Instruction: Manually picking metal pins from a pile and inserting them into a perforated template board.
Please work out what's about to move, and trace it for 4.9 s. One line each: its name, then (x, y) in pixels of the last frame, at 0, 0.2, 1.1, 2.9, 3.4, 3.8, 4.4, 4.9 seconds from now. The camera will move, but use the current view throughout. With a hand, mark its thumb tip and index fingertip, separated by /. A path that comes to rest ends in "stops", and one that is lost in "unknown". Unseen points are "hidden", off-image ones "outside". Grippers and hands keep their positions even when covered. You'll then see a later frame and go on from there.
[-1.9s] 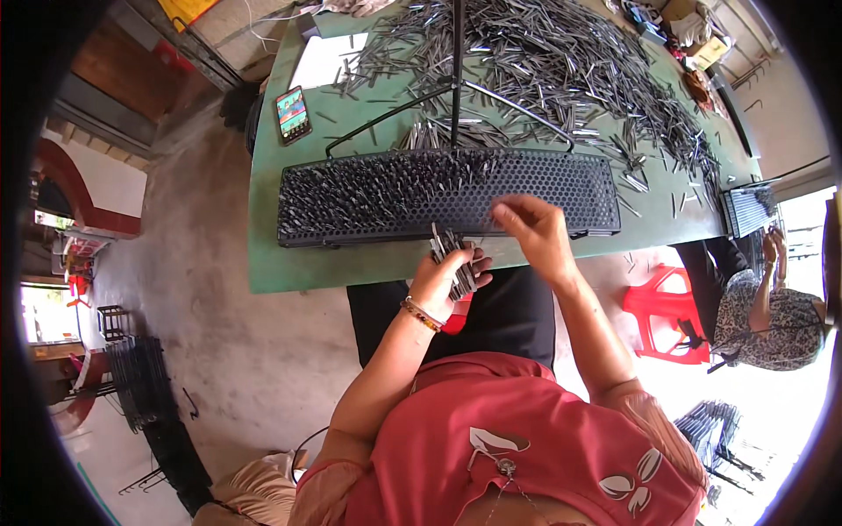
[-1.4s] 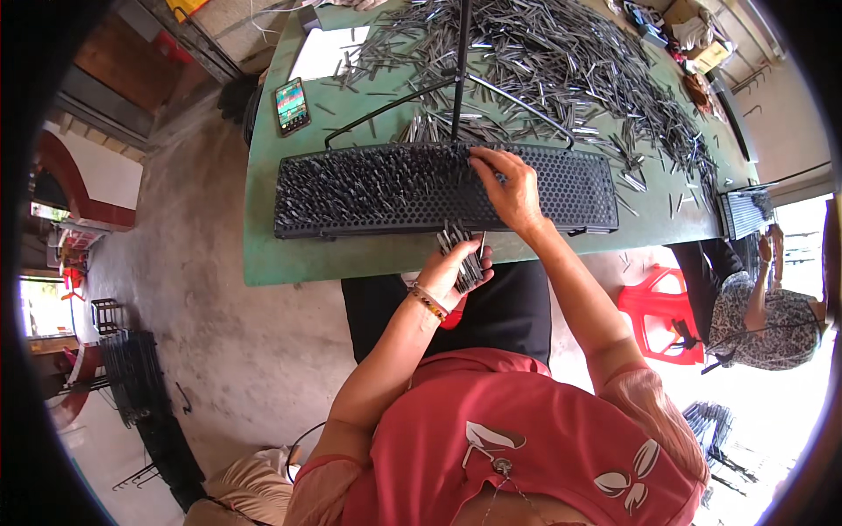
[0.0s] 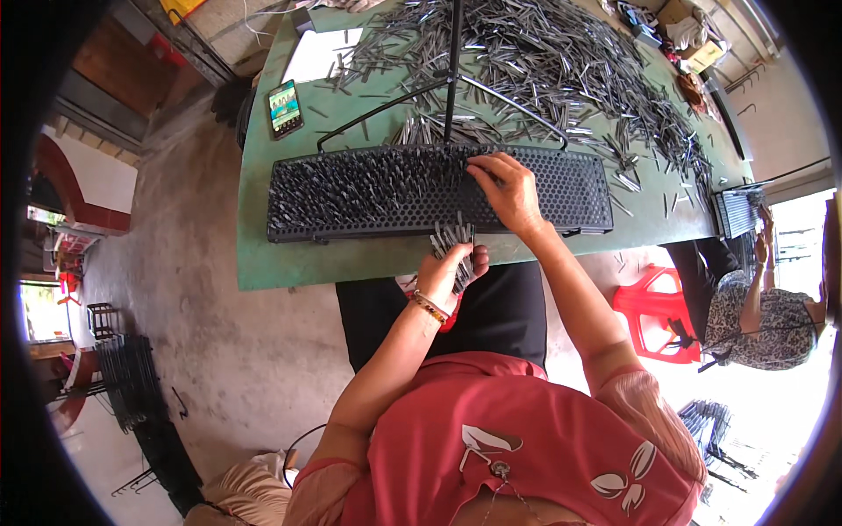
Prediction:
right hand: (477, 169)/(476, 160) (470, 177)/(470, 164) (444, 179)/(445, 164) (464, 168)/(467, 156) (458, 198)/(460, 189) (474, 175)/(474, 169) (468, 175)/(466, 165) (466, 186)/(464, 172)

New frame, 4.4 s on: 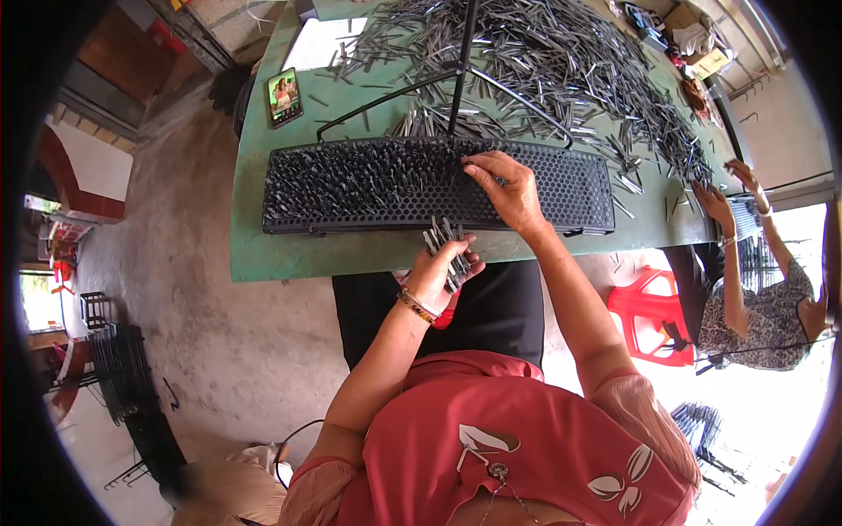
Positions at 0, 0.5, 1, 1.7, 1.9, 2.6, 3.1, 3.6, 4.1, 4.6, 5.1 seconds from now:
bundle of metal pins: (447, 252) (447, 253) (439, 252) (435, 257) (434, 258) (432, 258) (429, 250) (443, 253) (434, 254) stops
left hand: (461, 245)/(466, 239) (464, 246)/(464, 238) (455, 243)/(457, 236) (450, 247)/(452, 239) (450, 248)/(452, 239) (450, 249)/(450, 242) (447, 241)/(449, 232) (458, 246)/(461, 238) (450, 248)/(457, 239) (443, 243)/(451, 234) (450, 241)/(458, 236)
right hand: (472, 170)/(470, 160) (469, 181)/(468, 167) (467, 181)/(469, 173) (441, 171)/(443, 156) (438, 173)/(440, 159) (436, 173)/(439, 162) (443, 214)/(445, 203) (447, 168)/(445, 157) (438, 177)/(437, 166) (442, 210)/(446, 201) (460, 173)/(462, 163)

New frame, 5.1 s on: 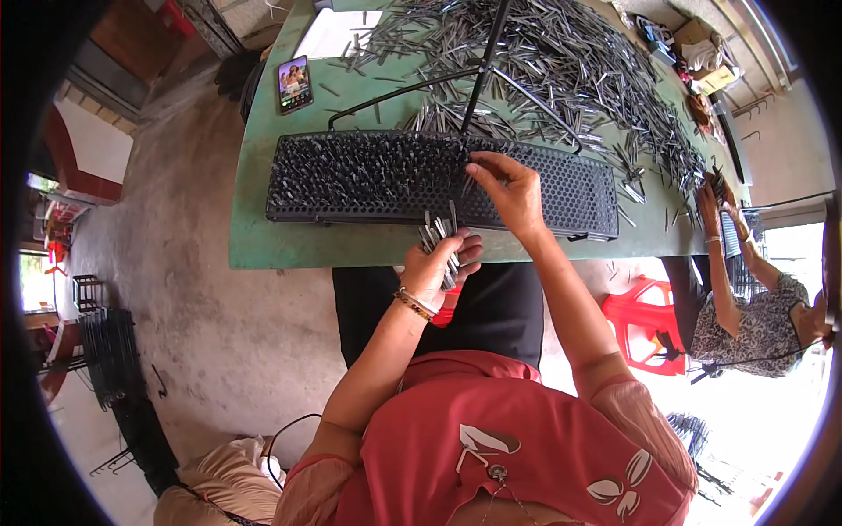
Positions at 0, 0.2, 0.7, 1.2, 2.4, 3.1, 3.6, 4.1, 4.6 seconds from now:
right hand: (473, 171)/(474, 161) (471, 168)/(475, 154) (471, 178)/(475, 166) (466, 175)/(467, 163) (462, 180)/(466, 167) (469, 187)/(468, 181) (445, 170)/(447, 156) (435, 181)/(435, 170) (446, 210)/(447, 208)

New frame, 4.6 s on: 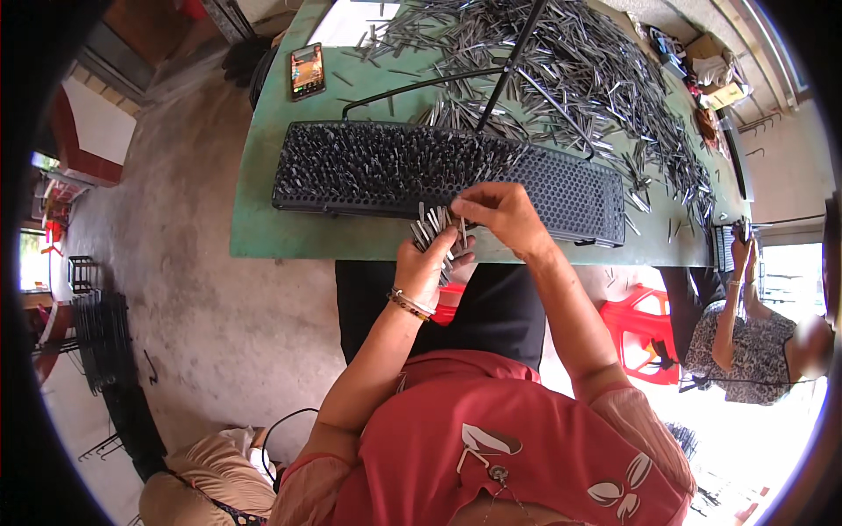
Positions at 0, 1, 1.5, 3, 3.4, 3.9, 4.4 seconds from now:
bundle of metal pins: (437, 238) (435, 244) (436, 246) (420, 251) stops
left hand: (452, 229)/(455, 222) (452, 235)/(455, 229) (449, 232)/(456, 229) (434, 235)/(445, 227) stops
right hand: (458, 209)/(458, 206) (457, 185)/(458, 173) (472, 165)/(475, 156) (450, 176)/(453, 171) (441, 172)/(446, 162) (446, 176)/(446, 167) (438, 185)/(435, 177)

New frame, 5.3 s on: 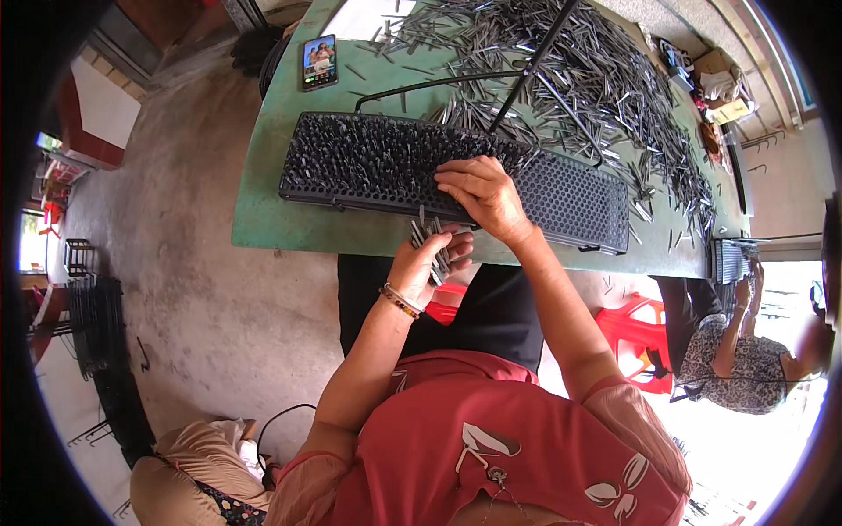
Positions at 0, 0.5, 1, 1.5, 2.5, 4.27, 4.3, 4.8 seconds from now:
bundle of metal pins: (432, 247) (434, 248) (433, 253) (431, 252) (428, 252) (439, 253) (434, 253) (389, 241)
left hand: (444, 234)/(456, 228) (449, 234)/(461, 227) (446, 238)/(457, 233) (442, 244)/(458, 239) (441, 241)/(460, 230) (458, 246)/(462, 246) (453, 242)/(458, 244) (398, 226)/(396, 224)
right hand: (449, 190)/(444, 177) (445, 217)/(447, 210) (467, 173)/(471, 161) (462, 175)/(465, 166) (478, 170)/(478, 162) (480, 228)/(478, 223) (483, 219)/(481, 214) (471, 176)/(475, 167)

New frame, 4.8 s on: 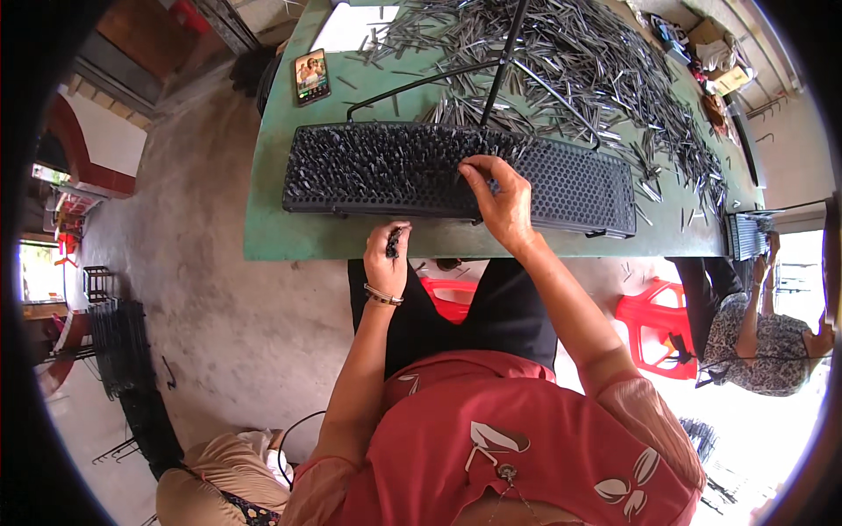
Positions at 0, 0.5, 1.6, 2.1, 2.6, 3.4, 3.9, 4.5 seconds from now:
bundle of metal pins: (393, 243) (394, 246) (424, 248) (427, 250) (419, 251) (419, 252) (423, 258) (423, 258)
left hand: (401, 228)/(400, 226) (384, 225)/(399, 218) (434, 232)/(449, 229) (448, 245)/(456, 241) (438, 243)/(443, 240) stops
right hand: (465, 171)/(469, 163) (467, 175)/(470, 166) (468, 186)/(472, 177) (449, 226)/(448, 227) (446, 230)/(442, 227) (436, 173)/(436, 162) (439, 179)/(439, 169) (435, 187)/(433, 170)

